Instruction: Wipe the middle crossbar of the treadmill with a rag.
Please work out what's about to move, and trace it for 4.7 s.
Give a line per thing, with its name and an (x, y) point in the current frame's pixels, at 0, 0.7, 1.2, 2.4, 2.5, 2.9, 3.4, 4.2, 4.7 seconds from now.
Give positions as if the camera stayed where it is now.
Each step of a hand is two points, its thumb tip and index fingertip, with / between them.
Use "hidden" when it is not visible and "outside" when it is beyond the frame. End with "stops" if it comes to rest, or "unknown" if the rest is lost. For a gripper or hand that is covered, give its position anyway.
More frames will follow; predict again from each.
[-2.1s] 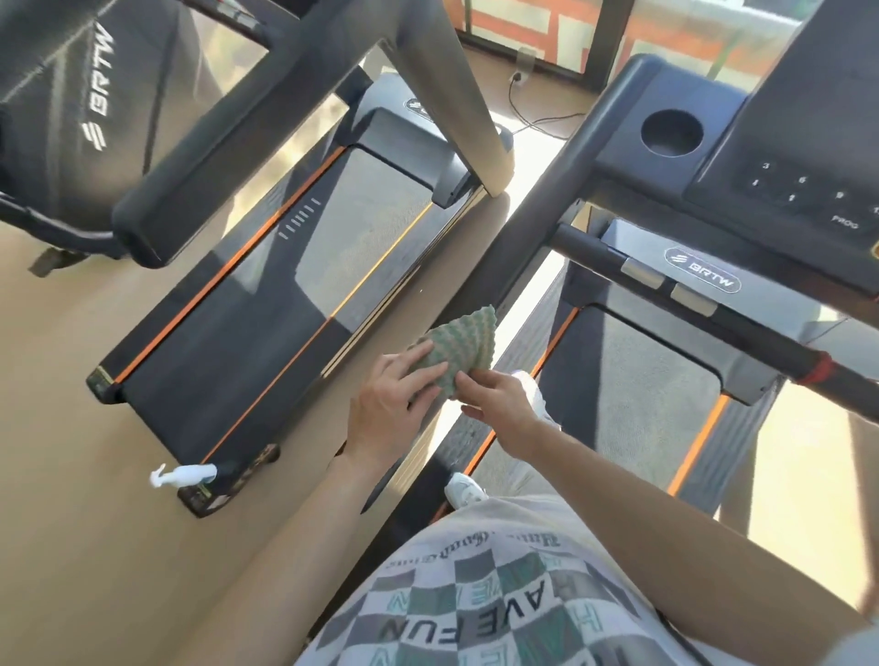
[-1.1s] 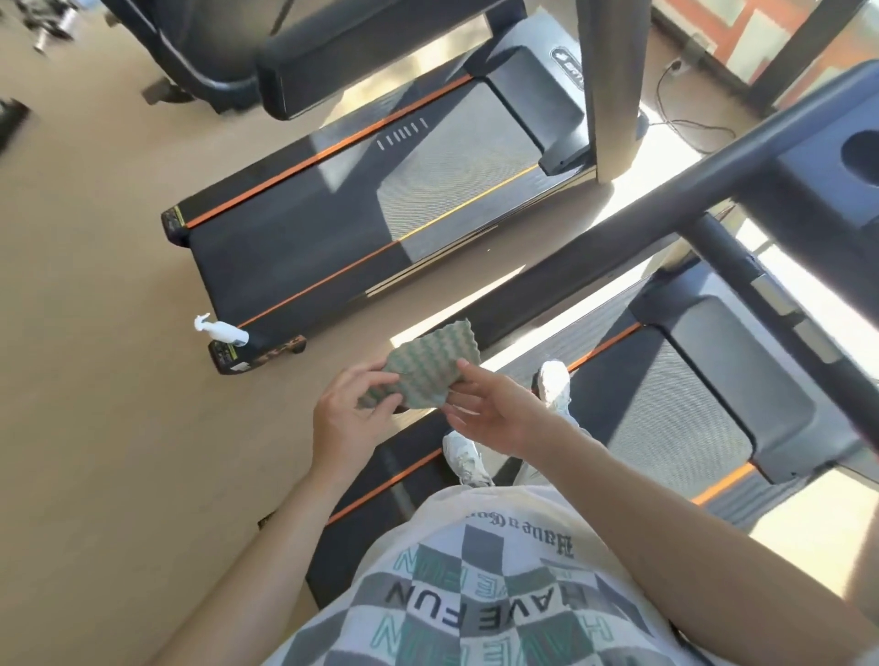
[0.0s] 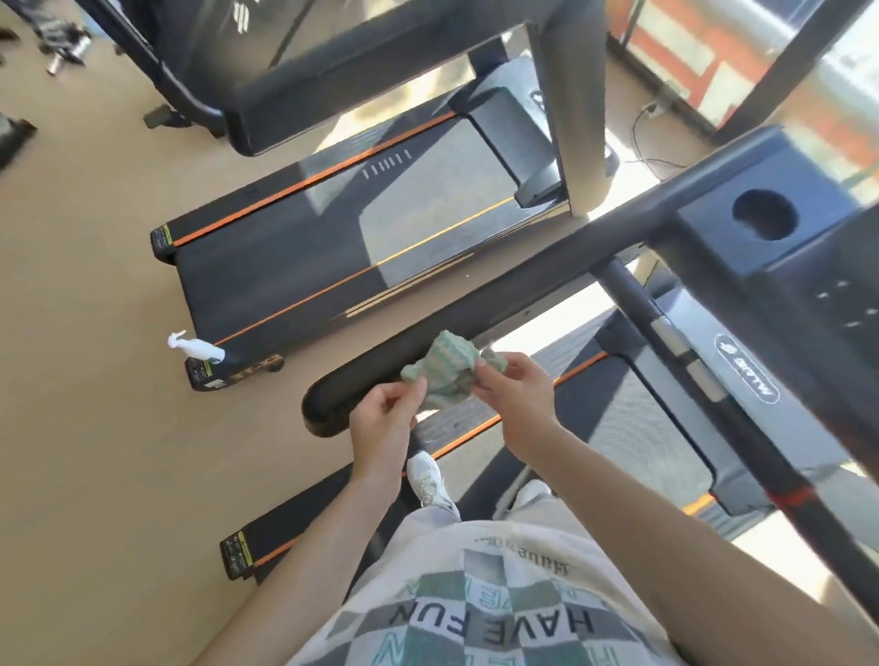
green striped rag: (448, 368) (666, 307) (630, 272) (685, 343) (696, 361) (711, 375) (727, 384) (715, 380) (740, 417)
left hand: (421, 382)/(418, 391) (642, 329)/(634, 329) (623, 301)/(617, 293) (681, 362)/(678, 327) (690, 381)/(693, 345) (694, 389)/(707, 362) (712, 420)/(729, 379) (691, 396)/(718, 370) (718, 422)/(738, 401)
right hand: (476, 367)/(485, 363) (682, 338)/(713, 302) (638, 297)/(632, 272) (706, 374)/(697, 346) (717, 387)/(706, 363) (722, 394)/(710, 373) (731, 412)/(721, 389) (714, 396)/(726, 364) (742, 432)/(758, 429)

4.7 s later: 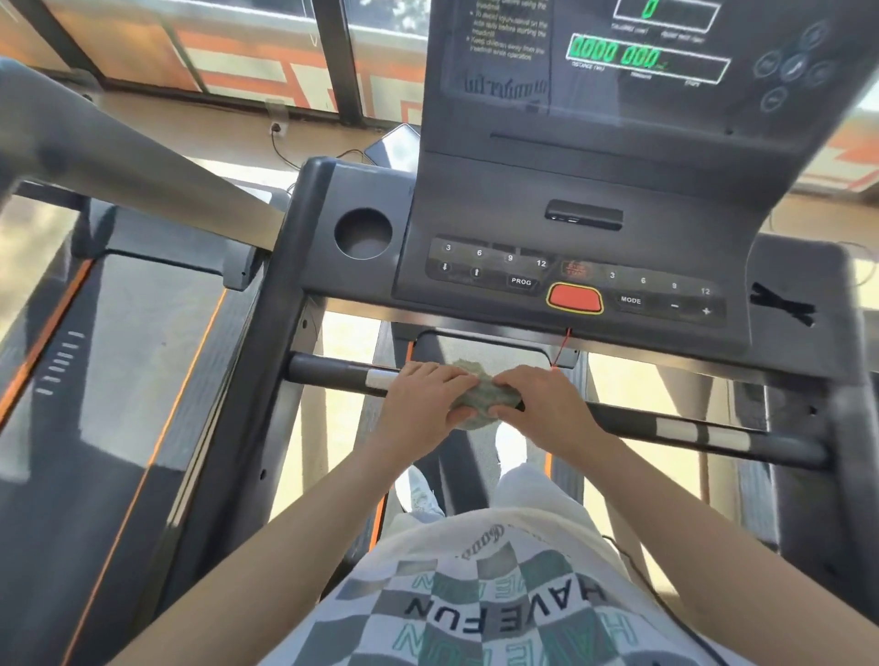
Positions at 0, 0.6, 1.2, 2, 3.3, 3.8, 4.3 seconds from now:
green striped rag: (479, 394) (506, 409) (532, 382) (548, 429) (655, 425) (700, 425) (773, 438)
left hand: (471, 412)/(470, 382) (483, 418)/(490, 408) (533, 390)/(545, 379) (546, 421)/(563, 409) (582, 431)/(584, 400) (594, 429)/(593, 405) (603, 429)/(598, 406)
right hand: (488, 407)/(497, 390) (514, 433)/(515, 422) (549, 435)/(567, 407) (543, 440)/(550, 405) (678, 446)/(678, 422) (728, 462)/(726, 430) (784, 471)/(791, 448)

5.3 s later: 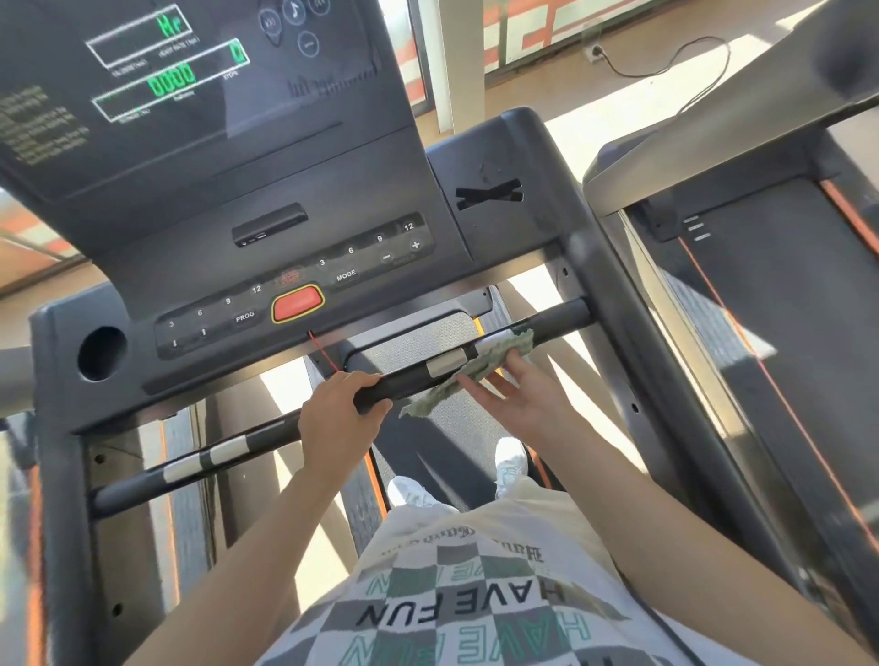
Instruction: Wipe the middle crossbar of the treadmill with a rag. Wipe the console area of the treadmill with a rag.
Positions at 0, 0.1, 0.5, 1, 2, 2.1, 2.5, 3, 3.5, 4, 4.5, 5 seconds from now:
green striped rag: (470, 372) (482, 369) (460, 376) (455, 380) (447, 386) (476, 376) (556, 350) (556, 326) (504, 234) (480, 171) (515, 146) (530, 180)
left hand: (386, 397)/(374, 380) (387, 399)/(375, 381) (386, 399)/(374, 381) (388, 399)/(374, 381) (380, 404)/(375, 385) (384, 402)/(377, 386) (389, 399)/(380, 388) (406, 365)/(400, 351) (460, 320)/(453, 264) (454, 305)/(456, 263) (449, 291)/(456, 262) (509, 221)/(526, 204)
right hand: (495, 349)/(484, 350) (504, 345)/(495, 341) (475, 355)/(460, 359) (485, 347)/(466, 356) (483, 353)/(455, 361) (514, 344)/(486, 351) (576, 322)/(555, 324) (570, 312)/(553, 306) (479, 283)/(484, 254) (457, 202)/(446, 174) (489, 177)/(492, 143) (550, 216)/(545, 178)

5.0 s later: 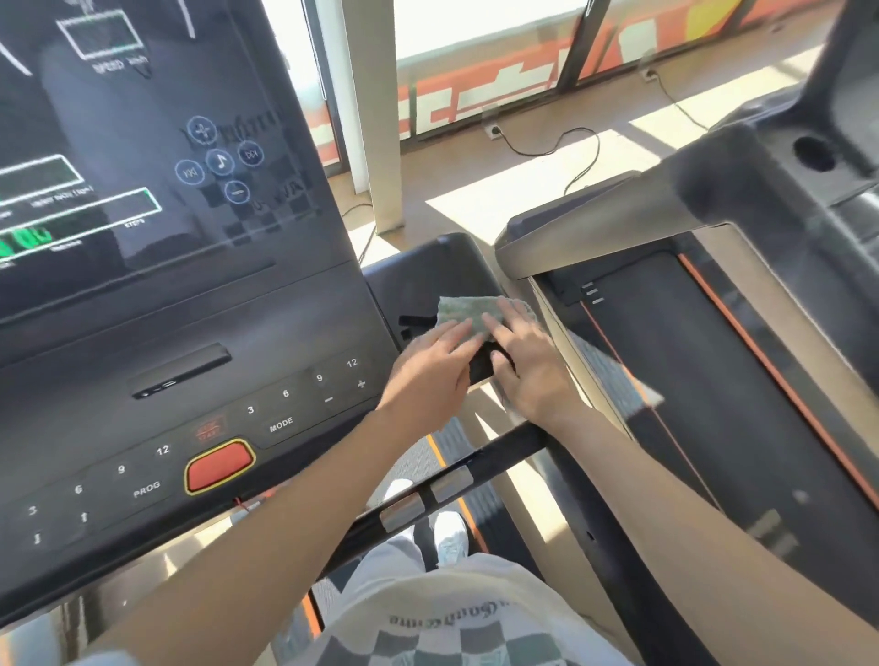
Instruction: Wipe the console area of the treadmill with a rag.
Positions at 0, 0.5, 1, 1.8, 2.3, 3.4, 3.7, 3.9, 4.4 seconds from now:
green striped rag: (475, 314) (462, 259) (512, 326) (602, 446) (651, 542) (683, 620) outside outside outside
left hand: (459, 359)/(473, 336) (459, 303)/(467, 270) (501, 288)/(514, 281) (573, 425)/(588, 421) (616, 518)/(632, 512) (682, 635)/(691, 593) outside/(734, 659) outside outside
right hand: (497, 349)/(488, 310) (485, 304)/(478, 268) (521, 314)/(510, 297) (616, 503)/(611, 466) (644, 618)/(645, 571) (675, 665)/(716, 629) outside outside outside

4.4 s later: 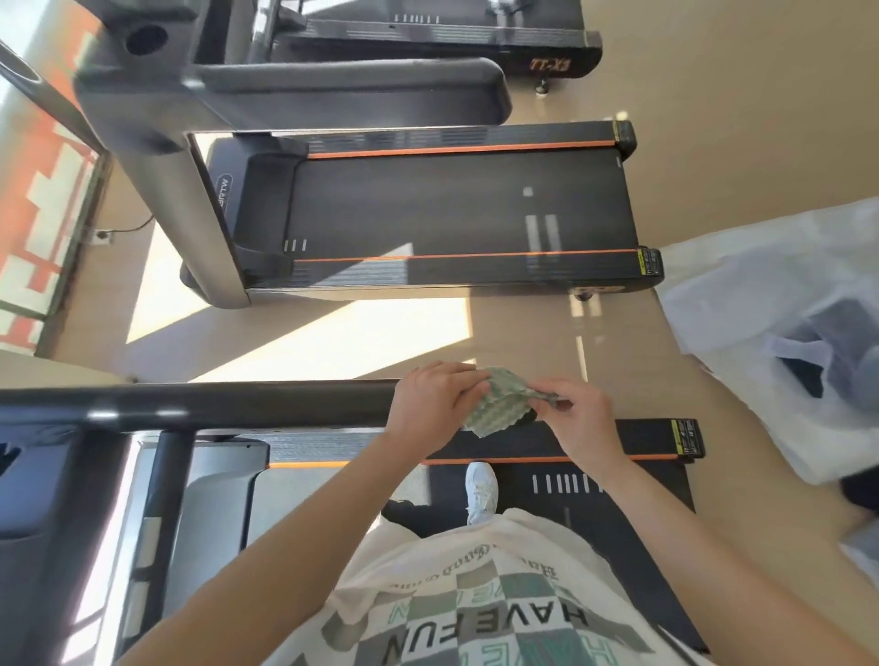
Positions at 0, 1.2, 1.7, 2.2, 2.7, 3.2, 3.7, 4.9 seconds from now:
green striped rag: (500, 401) (510, 389) (462, 388) (395, 391) (345, 393) (339, 390) (425, 384) (328, 388)
left hand: (483, 378)/(486, 373) (502, 422)/(491, 372) (452, 420)/(442, 383) (374, 397)/(365, 378) (321, 380)/(329, 378) (316, 375)/(326, 380) (404, 383)/(404, 382) (304, 384)/(317, 381)
right hand: (531, 404)/(526, 385) (508, 428)/(502, 369) (470, 411)/(459, 376) (393, 396)/(389, 371) (341, 379)/(344, 376) (333, 375)/(339, 377) (432, 374)/(427, 374) (335, 378)/(327, 375)

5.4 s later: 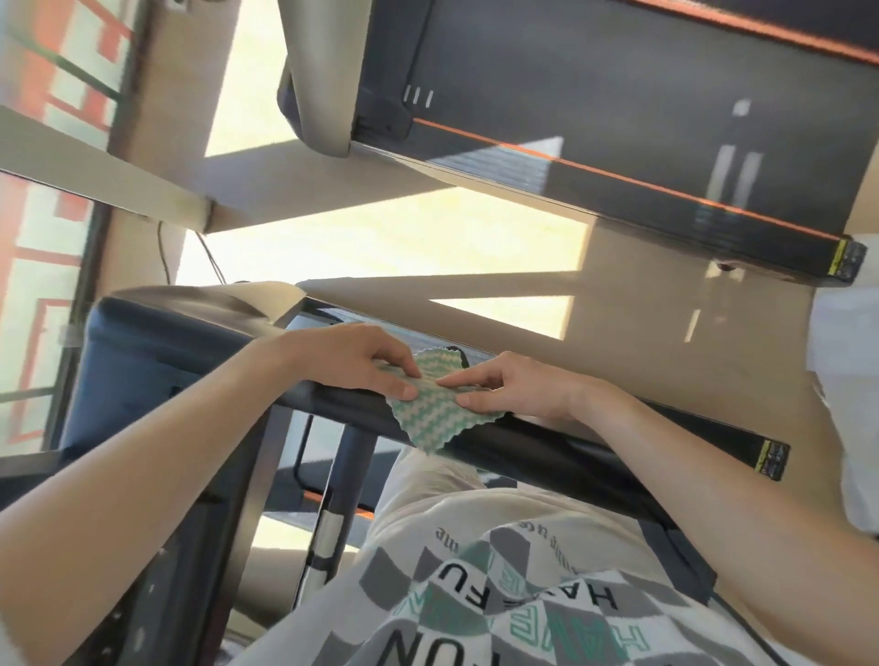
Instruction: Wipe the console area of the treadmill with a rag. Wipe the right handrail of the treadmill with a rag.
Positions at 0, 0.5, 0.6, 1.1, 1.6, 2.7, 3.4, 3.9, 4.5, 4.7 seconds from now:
green striped rag: (435, 400) (332, 369) (310, 361) (287, 363) (395, 406) (689, 510) (768, 541) (687, 573) (699, 548) (701, 550)
left hand: (414, 386)/(421, 379) (315, 348)/(323, 344) (294, 342)/(303, 339) (268, 353)/(282, 332) (373, 411)/(393, 362) (663, 518)/(680, 463) (762, 584)/(748, 564) (673, 547)/(650, 547) (665, 527)/(671, 515) (658, 546)/(667, 522)
right hand: (456, 398)/(439, 384) (355, 365)/(336, 353) (336, 358)/(320, 349) (300, 375)/(304, 351) (414, 431)/(405, 370) (707, 540)/(700, 464) (802, 583)/(799, 558) (729, 576)/(730, 578) (733, 576)/(731, 548) (729, 558)/(727, 546)

